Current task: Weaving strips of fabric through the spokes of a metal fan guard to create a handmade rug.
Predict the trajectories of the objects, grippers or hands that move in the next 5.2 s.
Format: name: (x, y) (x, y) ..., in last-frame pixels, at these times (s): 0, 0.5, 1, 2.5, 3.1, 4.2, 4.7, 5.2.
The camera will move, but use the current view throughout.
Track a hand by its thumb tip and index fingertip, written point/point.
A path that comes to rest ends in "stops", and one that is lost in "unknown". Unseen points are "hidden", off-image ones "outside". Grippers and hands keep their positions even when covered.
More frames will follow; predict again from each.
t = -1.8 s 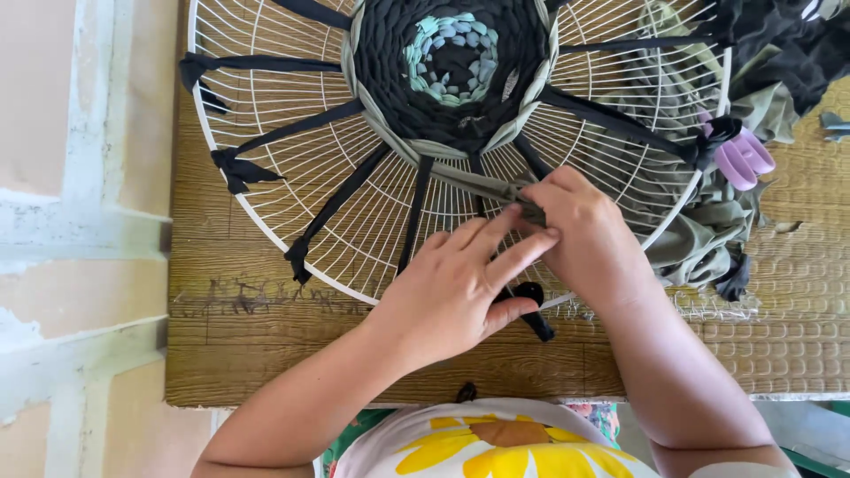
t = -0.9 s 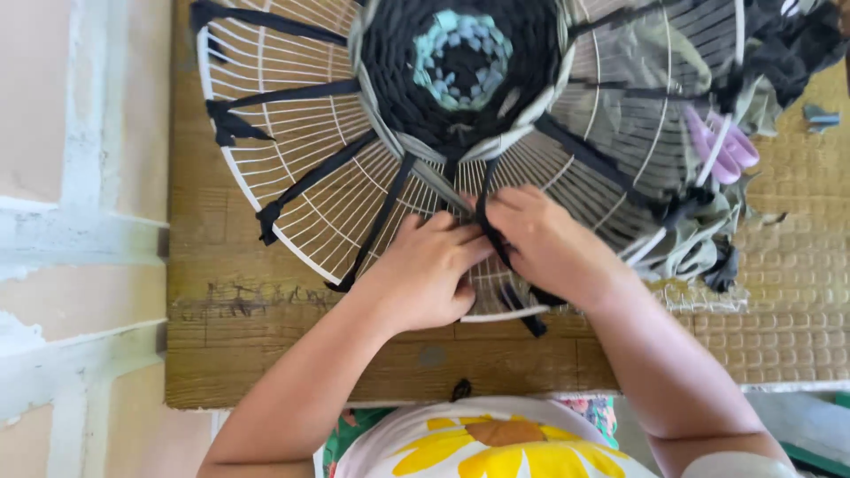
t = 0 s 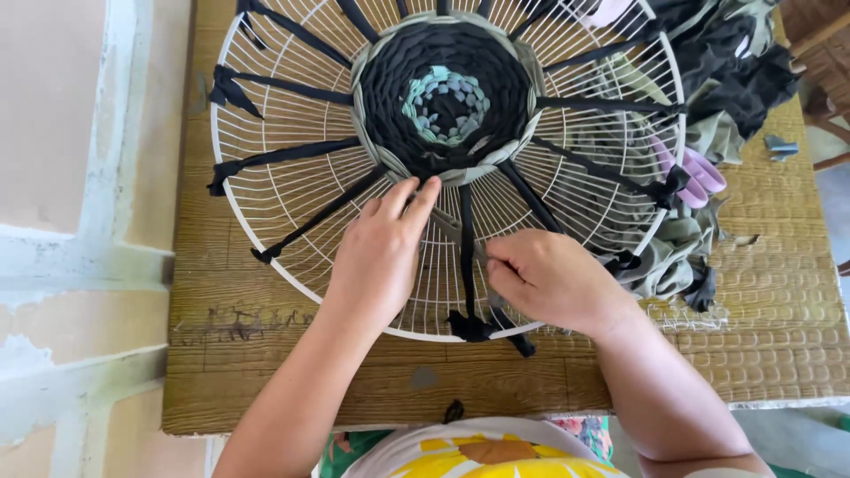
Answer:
white wire fan guard with woven rug: (445, 105) (442, 102) (437, 105) (440, 112) (452, 95) (463, 111) (457, 115) (453, 102)
gray-green fabric strip: (481, 250) (491, 225) (502, 248) (517, 219) (446, 216) (495, 240) (487, 231) (547, 185)
left hand: (396, 234)/(427, 180) (436, 212)/(443, 204) (469, 241)/(482, 223) (528, 325)/(524, 242) (519, 290)/(502, 282) (481, 261)/(477, 230) (485, 291)/(509, 237) (414, 272)/(452, 247)
right hand: (492, 266)/(507, 271) (509, 229)/(520, 243) (511, 240)/(511, 233) (589, 200)/(578, 175) (483, 264)/(479, 247) (515, 265)/(498, 237) (530, 272)/(510, 197) (568, 188)/(558, 164)

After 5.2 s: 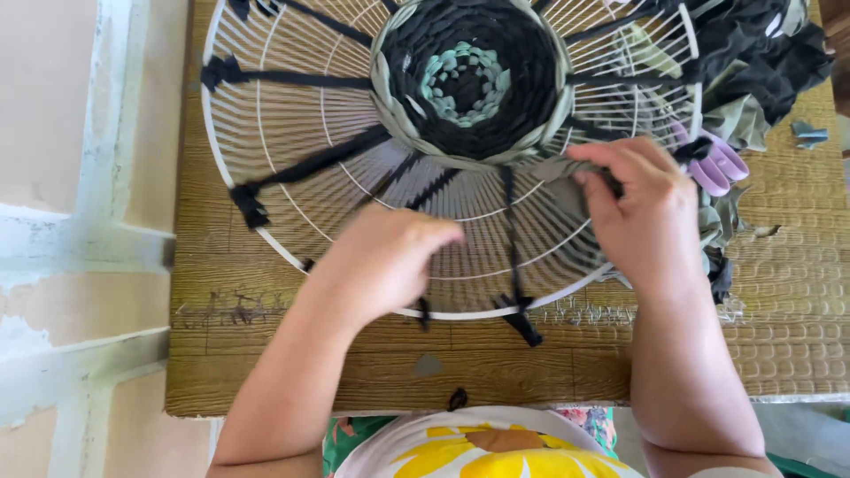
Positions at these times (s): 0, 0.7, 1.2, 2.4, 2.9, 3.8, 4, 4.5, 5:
white wire fan guard with woven rug: (465, 82) (456, 92) (460, 97) (459, 88) (458, 95) stops
gray-green fabric strip: (560, 173) (552, 171) (510, 217) (546, 223) (508, 263) (588, 195) (526, 221) (542, 188) (505, 206)
left hand: (420, 259)/(460, 234) (467, 234)/(476, 210) (459, 246)/(498, 185) (492, 254)/(493, 229) (496, 284)/(490, 278) (397, 180)/(417, 170) (382, 169)/(375, 147) (431, 214)/(452, 176) (392, 160)/(394, 155)
right hand: (582, 175)/(573, 151) (612, 172)/(591, 156) (519, 230)/(517, 191) (597, 209)/(577, 172) (535, 269)/(474, 182) (626, 174)/(613, 151) (534, 211)/(539, 216) (564, 186)/(570, 180) (524, 217)/(529, 207)

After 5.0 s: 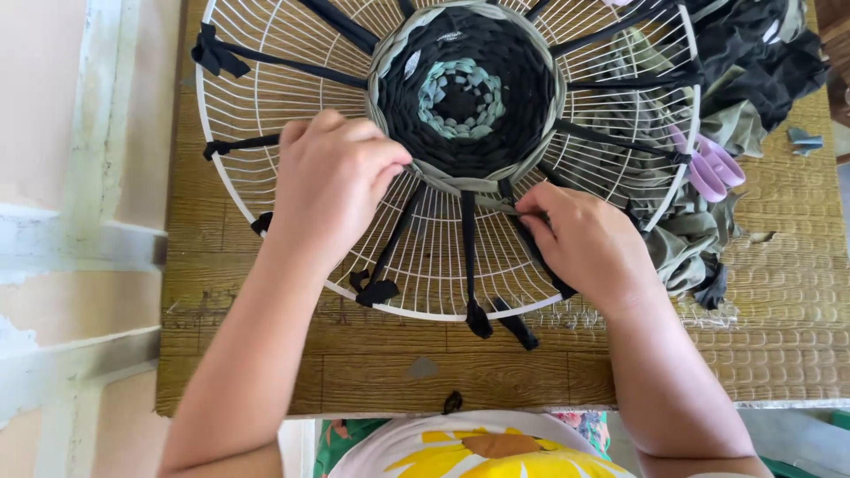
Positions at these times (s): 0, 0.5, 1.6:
left hand: (396, 157)/(398, 152) (428, 164)/(423, 168) (421, 202)/(421, 199)

